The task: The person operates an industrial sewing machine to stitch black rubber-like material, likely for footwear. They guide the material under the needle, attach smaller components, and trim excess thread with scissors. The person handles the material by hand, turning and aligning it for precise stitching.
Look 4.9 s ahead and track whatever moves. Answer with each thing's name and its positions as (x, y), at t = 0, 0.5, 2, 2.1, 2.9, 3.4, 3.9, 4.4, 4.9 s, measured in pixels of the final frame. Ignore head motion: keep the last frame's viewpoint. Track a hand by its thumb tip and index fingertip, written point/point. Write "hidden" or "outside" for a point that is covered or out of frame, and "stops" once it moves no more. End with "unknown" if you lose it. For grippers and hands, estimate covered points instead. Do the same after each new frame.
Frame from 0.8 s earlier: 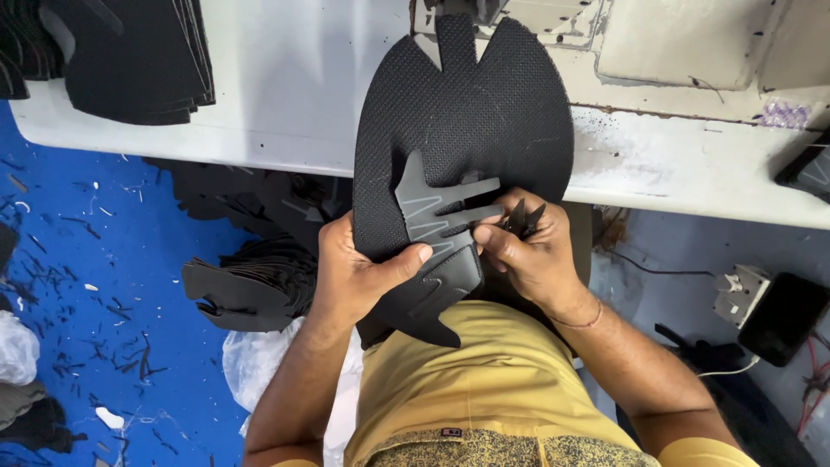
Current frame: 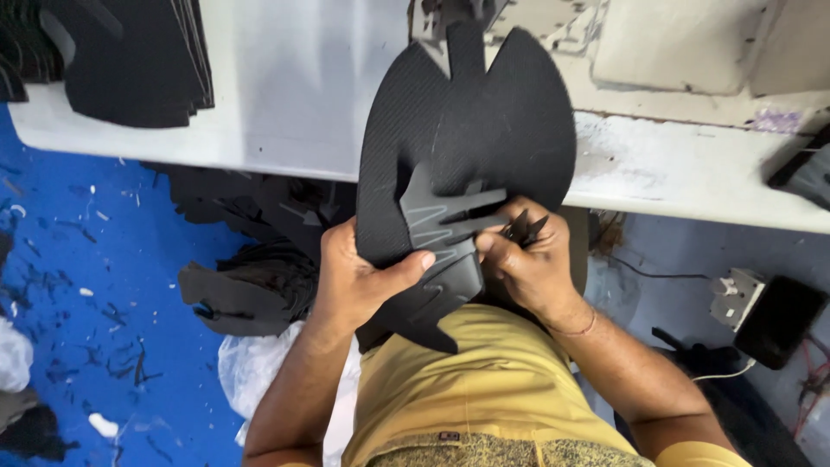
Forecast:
black mesh shoe upper: (460, 166) (466, 171) (476, 187) (472, 183) (468, 193) (481, 208) (556, 200) (607, 199) (534, 60)
gray pronged overlay piece: (444, 218) (451, 238) (464, 253) (463, 249) (460, 260) (474, 265) (542, 263) (588, 255) (542, 70)
black thread snips: (523, 231) (535, 224) (570, 236) (565, 230) (565, 244) (572, 249) (647, 259) (684, 253) (631, 112)
left hand: (426, 256)/(420, 226) (430, 270)/(425, 245) (438, 289)/(436, 259) (436, 285)/(434, 251) (428, 290)/(423, 262) (441, 296)/(440, 268) (506, 297)/(472, 161) (565, 249)/(589, 201) (527, 61)/(573, 5)
right hand: (485, 240)/(492, 236) (488, 235)/(501, 230) (506, 236)/(513, 228) (504, 232)/(509, 219) (535, 254)/(516, 193) (508, 255)/(528, 236) (575, 250)/(592, 238) (612, 238)/(630, 229) (575, 91)/(592, 83)

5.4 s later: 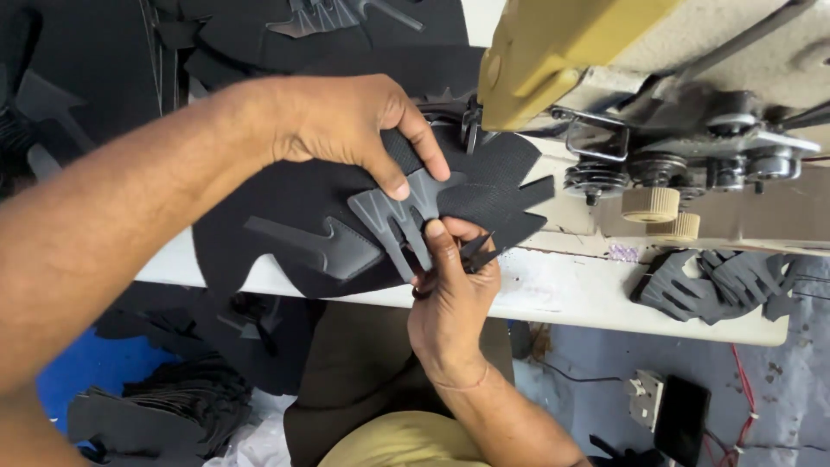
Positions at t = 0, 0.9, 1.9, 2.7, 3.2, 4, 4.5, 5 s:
black mesh shoe upper: (376, 221) (448, 223) (457, 202) (440, 227) stops
gray pronged overlay piece: (402, 218) (462, 224) (469, 200) stops
black thread snips: (475, 253) (542, 195) (545, 174) (581, 225) hidden hidden hidden hidden
black shoe upper with stitched gray overlays: (376, 67) (376, 67) (376, 67) (376, 67) (420, 23) (206, 5) outside outside
left hand: (400, 204)/(440, 177) (447, 223)/(457, 172) (456, 187)/(450, 159) (422, 94)/(418, 68) (432, 5)/(429, 24) outside outside (360, 29)/outside
right hand: (442, 229)/(449, 230) (490, 208)/(499, 190) (502, 176)/(513, 162) (622, 179)/(552, 166) (712, 41)/(657, 61) (718, 61)/(690, 60) outside (668, 192)/(720, 172)

